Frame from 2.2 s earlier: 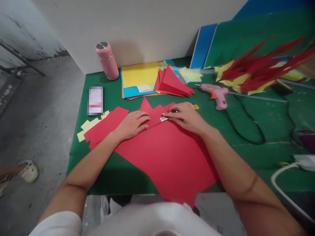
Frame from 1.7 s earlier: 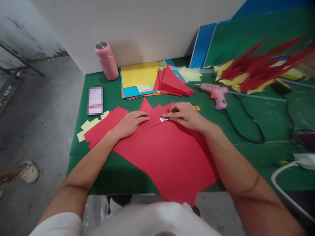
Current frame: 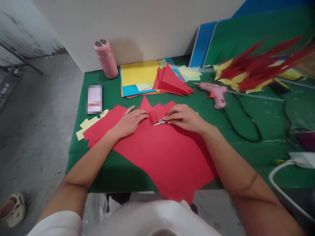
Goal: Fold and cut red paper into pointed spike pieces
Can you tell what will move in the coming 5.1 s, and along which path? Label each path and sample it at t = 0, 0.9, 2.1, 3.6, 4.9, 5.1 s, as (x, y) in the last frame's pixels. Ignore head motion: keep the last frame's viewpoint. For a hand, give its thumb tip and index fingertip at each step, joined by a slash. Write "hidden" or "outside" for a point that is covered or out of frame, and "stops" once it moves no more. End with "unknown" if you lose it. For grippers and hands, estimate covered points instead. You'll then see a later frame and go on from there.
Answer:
yellow utility knife: (176, 118) (170, 122) (165, 124) (152, 131) (187, 107) (187, 107)
small folded red paper piece: (150, 113) (150, 113) (150, 113) (149, 114) (152, 122) (152, 120)
left hand: (138, 118)/(149, 118) (138, 118)/(149, 117) (140, 118)/(149, 118) (141, 118)/(149, 118) (148, 130)/(158, 129) (145, 127)/(151, 127)
right hand: (167, 120)/(162, 121) (162, 125)/(157, 125) (157, 127)/(153, 126) (150, 135)/(146, 134) (158, 117)/(148, 108) (160, 119)/(147, 110)

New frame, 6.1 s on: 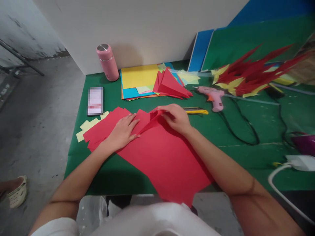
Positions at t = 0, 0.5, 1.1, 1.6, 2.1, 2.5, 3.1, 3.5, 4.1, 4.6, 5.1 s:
small folded red paper piece: (154, 119) (170, 90) (171, 85) stops
large red paper sheet: (164, 155) (164, 155) (164, 155) (164, 153) (162, 148) (160, 139) (160, 142) (160, 137) (162, 140) (161, 136) (153, 129)
left hand: (140, 134)/(139, 120) (141, 134)/(143, 122) (141, 134)/(146, 127) (142, 134)/(145, 119) (138, 124)/(144, 115) (128, 113)/(133, 110) (132, 120)/(135, 112) (135, 119)/(138, 117) (130, 120)/(138, 114) (132, 114)/(139, 109) (143, 122)/(148, 104)
right hand: (162, 113)/(157, 109) (180, 98)/(189, 93) (180, 97)/(180, 92) (177, 107)/(172, 101) (169, 104)/(169, 94) (170, 115)/(162, 117) (174, 132)/(167, 133) (173, 120)/(171, 122) (172, 131)/(167, 128) (169, 130)/(161, 127) (168, 126)/(155, 121)

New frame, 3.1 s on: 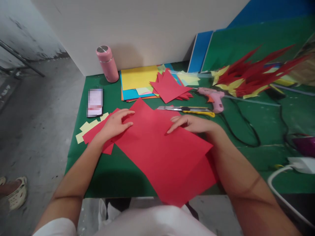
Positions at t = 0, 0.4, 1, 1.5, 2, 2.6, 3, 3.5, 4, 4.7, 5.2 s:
large red paper sheet: (160, 144) (160, 139) (162, 142) (161, 138) (152, 131) (153, 123) (151, 124) (153, 123) (149, 114) (152, 124) (153, 125)
left hand: (132, 122)/(135, 113) (135, 121)/(138, 119) (129, 121)/(137, 115) (131, 116)/(139, 111) (143, 123)/(147, 106) (148, 137)/(152, 138) (147, 142)/(148, 147) (146, 134)/(150, 130) (138, 116)/(131, 106) (145, 121)/(139, 112) (145, 121)/(140, 113)
right hand: (173, 134)/(167, 135) (173, 122)/(171, 124) (172, 132)/(167, 129) (169, 132)/(160, 129) (167, 128)/(155, 122) (169, 117)/(164, 116) (174, 109)/(170, 106) (167, 119)/(167, 115) (164, 118)/(165, 106) (158, 121)/(157, 119) (159, 117)/(158, 116)

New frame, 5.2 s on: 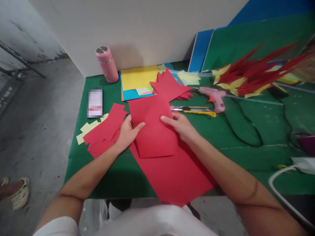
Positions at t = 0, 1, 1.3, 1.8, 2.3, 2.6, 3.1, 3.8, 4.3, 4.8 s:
large red paper sheet: (154, 126) (152, 126) (153, 126) (150, 124) (148, 121) (144, 122) stops
left hand: (145, 121)/(140, 114) (144, 121)/(141, 108) (143, 121)/(141, 108) (141, 119)/(142, 113) (141, 124)/(139, 111) (138, 123)/(137, 111) (134, 123)/(132, 115) (133, 122)/(135, 120) (144, 124)/(152, 118) (152, 122)/(158, 117)
right hand: (160, 117)/(158, 117) (158, 117)/(157, 117) (158, 117)/(157, 117) (158, 117)/(156, 118) (157, 118)/(160, 116) (153, 128)/(149, 123) (149, 137)/(140, 132) (150, 137)/(140, 133) (150, 137)/(141, 133) (153, 140)/(142, 137)

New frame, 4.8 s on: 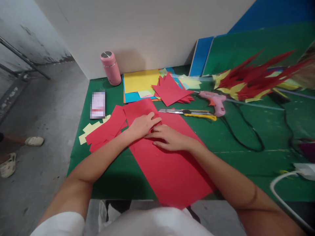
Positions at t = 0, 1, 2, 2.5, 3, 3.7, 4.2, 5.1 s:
large red paper sheet: (144, 123) (145, 125) (147, 126) (148, 126) (149, 127) (149, 127) (148, 126) (138, 130)
left hand: (153, 124)/(159, 120) (150, 118)/(155, 109) (150, 114)/(154, 105) (150, 112)/(155, 104) (150, 111)/(152, 104) (150, 109)/(142, 103) (144, 105)/(143, 104) (127, 105)/(129, 101)
right hand: (154, 142)/(143, 138) (154, 143)/(144, 139) (160, 151)/(152, 150) (163, 119)/(156, 117) (170, 123)/(160, 125) (163, 131)/(163, 128) (164, 131)/(163, 128) (177, 114)/(176, 112)

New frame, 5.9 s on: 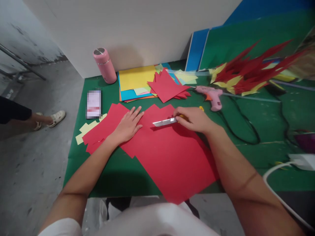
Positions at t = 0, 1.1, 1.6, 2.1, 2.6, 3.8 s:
yellow utility knife: (179, 118) (181, 122) (178, 122) (181, 125) (177, 129) (176, 126)
right hand: (177, 117)/(175, 119) (176, 120)/(177, 123) (168, 124)/(171, 124) (168, 128)/(172, 128) (164, 133)/(167, 129) (167, 128)/(169, 129)

